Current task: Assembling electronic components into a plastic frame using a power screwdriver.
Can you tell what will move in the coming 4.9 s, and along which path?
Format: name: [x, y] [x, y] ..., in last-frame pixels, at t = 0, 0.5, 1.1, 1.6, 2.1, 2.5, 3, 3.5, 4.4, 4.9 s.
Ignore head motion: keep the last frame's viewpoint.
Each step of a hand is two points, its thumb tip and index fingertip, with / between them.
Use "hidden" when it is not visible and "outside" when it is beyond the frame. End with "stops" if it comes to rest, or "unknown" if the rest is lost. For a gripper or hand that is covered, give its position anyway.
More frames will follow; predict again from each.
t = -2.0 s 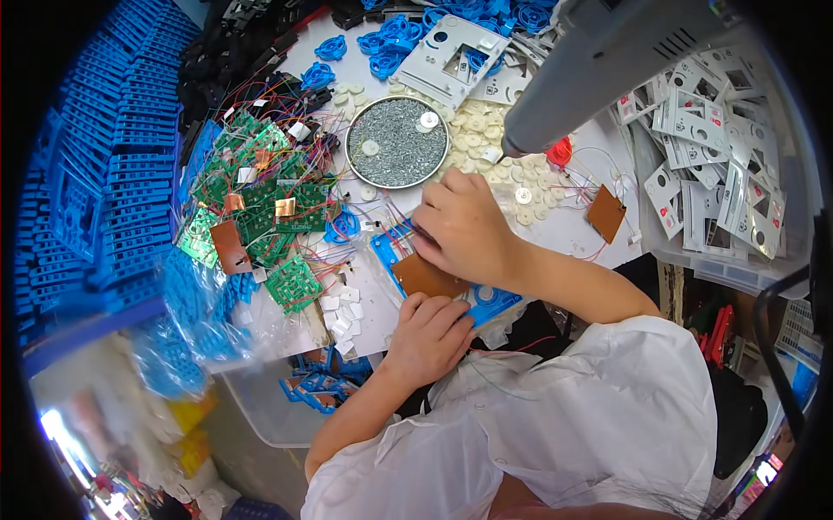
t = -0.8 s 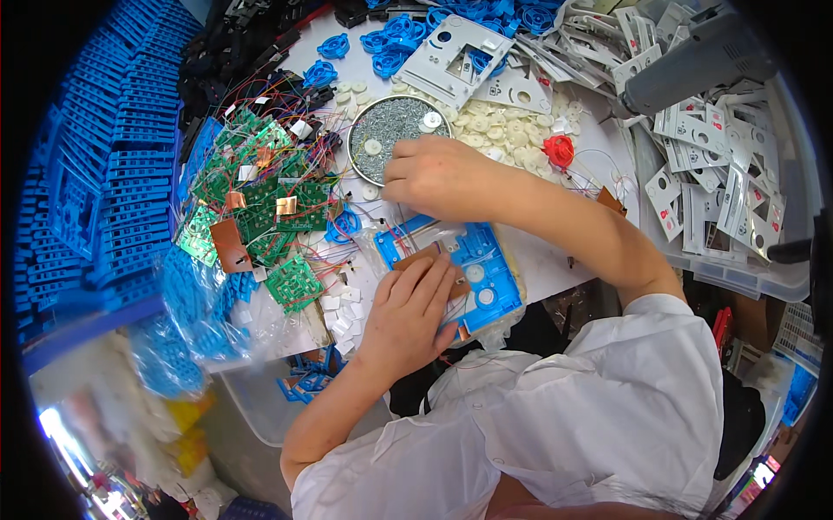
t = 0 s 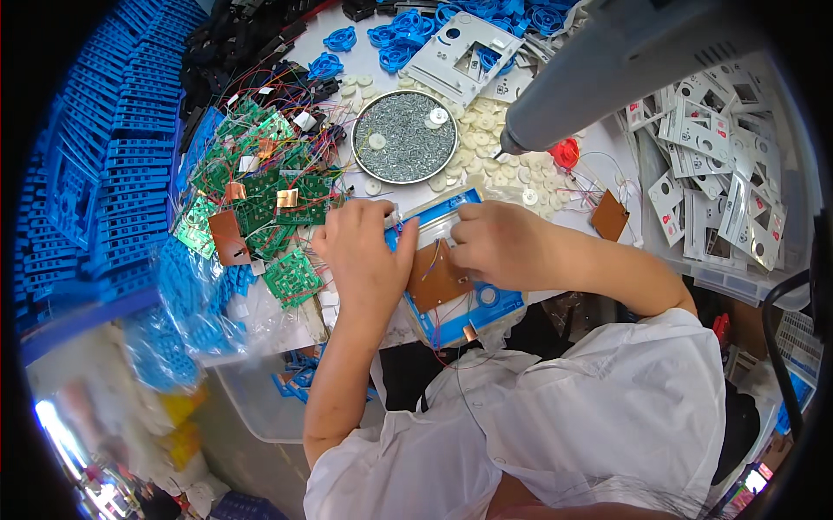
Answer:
left hand: [403, 224]/[396, 217] [438, 257]/[440, 252] [430, 233]/[433, 223] [428, 231]/[431, 222] [430, 235]/[431, 226] [438, 249]/[439, 235] [441, 233]/[438, 219] [439, 250]/[442, 234] [438, 261]/[450, 247] [437, 261]/[450, 250]
right hand: [477, 270]/[473, 262] [467, 252]/[462, 241] [476, 266]/[470, 252] [473, 255]/[463, 239] [472, 250]/[465, 231] [456, 234]/[453, 217] [470, 228]/[463, 217] [480, 267]/[480, 262] [489, 268]/[477, 259] [483, 260]/[479, 250]

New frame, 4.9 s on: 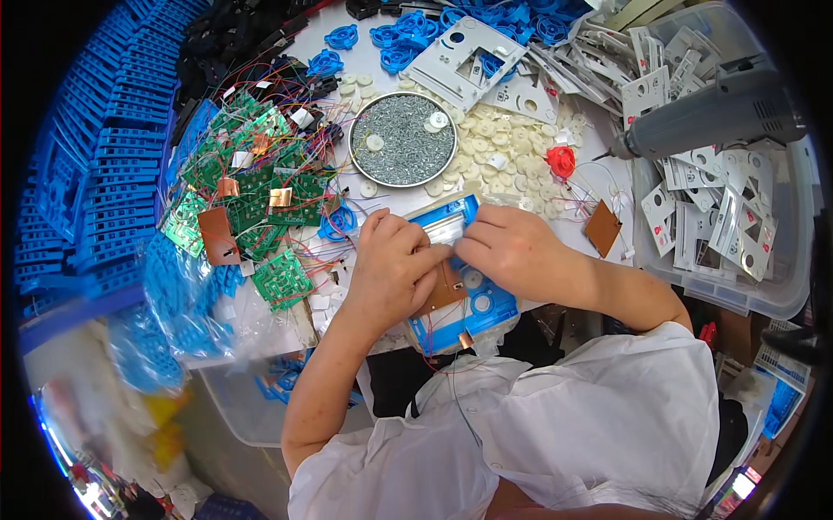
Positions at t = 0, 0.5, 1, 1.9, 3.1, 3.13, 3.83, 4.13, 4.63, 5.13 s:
brown circuit board with wires: [440, 289] [440, 289] [437, 285] [431, 283] [419, 279] [419, 280] [420, 291] [421, 295] stops
left hand: [432, 266]/[445, 255] [429, 268]/[444, 261] [422, 261]/[428, 255] [417, 253]/[425, 241] [402, 239]/[391, 232] [405, 240]/[395, 232] [436, 253]/[435, 250] [442, 258]/[440, 251] [438, 244]/[434, 240] [439, 250]/[434, 241]
right hand: [478, 267]/[474, 256] [464, 252]/[465, 245] [464, 258]/[465, 251] [477, 277]/[470, 263] [441, 297]/[434, 284] [442, 305]/[431, 293] [433, 334]/[418, 319] [431, 331]/[418, 316] [441, 345]/[434, 330] [442, 346]/[436, 330]

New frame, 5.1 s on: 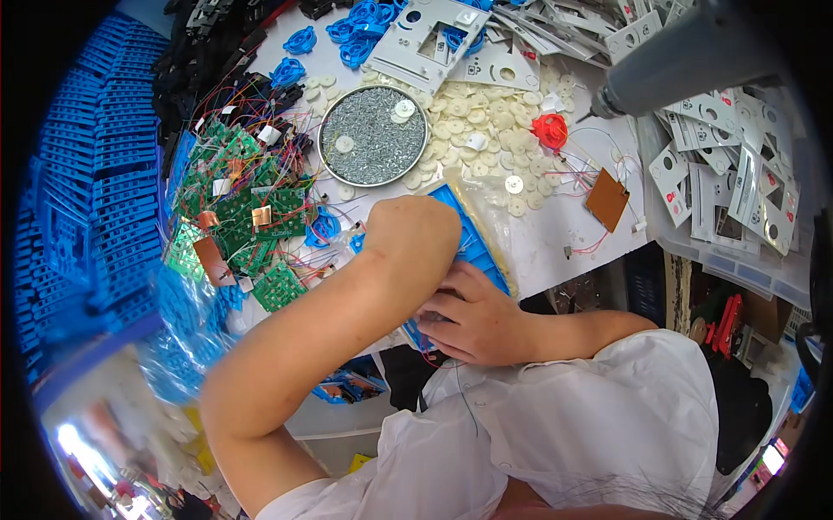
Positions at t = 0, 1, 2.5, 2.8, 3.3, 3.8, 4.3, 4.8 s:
brown circuit board with wires: [415, 295] [420, 287] [418, 277] stops
black plastic bracket: hidden hidden hidden hidden hidden hidden [294, 19] [357, 124]
left hand: [427, 243]/[421, 233] [408, 232]/[405, 224] [392, 246]/[385, 245] [395, 245]/[388, 244] [402, 250]/[399, 245] [398, 259]/[394, 259] [395, 262]/[390, 260] [389, 264]/[382, 263]
right hand: [439, 340]/[429, 326] [449, 286]/[434, 251] [431, 242]/[411, 222] [416, 232]/[403, 222] [440, 262]/[406, 235] [323, 51]/[315, 37] [293, 21]/[298, 8] [358, 100]/[355, 96]

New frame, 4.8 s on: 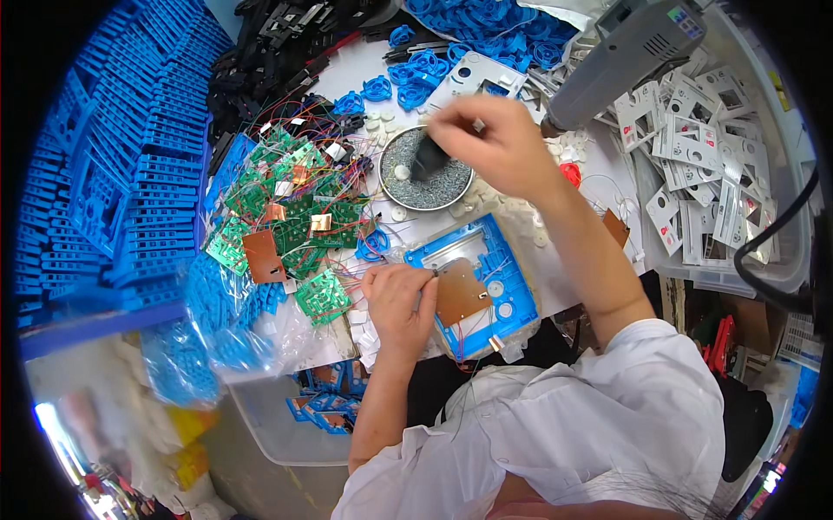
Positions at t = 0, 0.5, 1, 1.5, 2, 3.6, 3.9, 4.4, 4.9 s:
brown circuit board with wires: [458, 292] [453, 297] [459, 293] [459, 292] [454, 286] [463, 277] stops
black plastic bracket: [433, 153] [487, 304] [501, 301] [531, 272] [474, 292] [473, 307] stops
left hand: [434, 279]/[431, 277] [430, 277]/[427, 274] [436, 277]/[435, 276] [430, 278]/[427, 276] [433, 281]/[430, 280] [449, 300]/[447, 298] stops
right hand: [438, 134]/[434, 130] [467, 281]/[445, 262] [517, 297]/[496, 272] [523, 299]/[499, 246] [480, 280]/[480, 241] [502, 315]/[471, 289] stops

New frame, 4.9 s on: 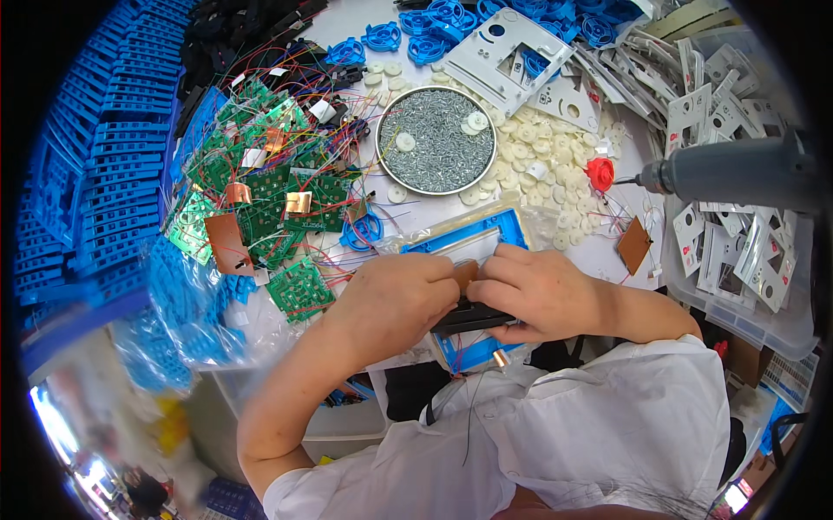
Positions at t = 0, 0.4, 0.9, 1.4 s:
left hand: [451, 307]/[442, 302] [451, 302]/[452, 292] [448, 321]/[446, 308] [462, 337]/[454, 298]

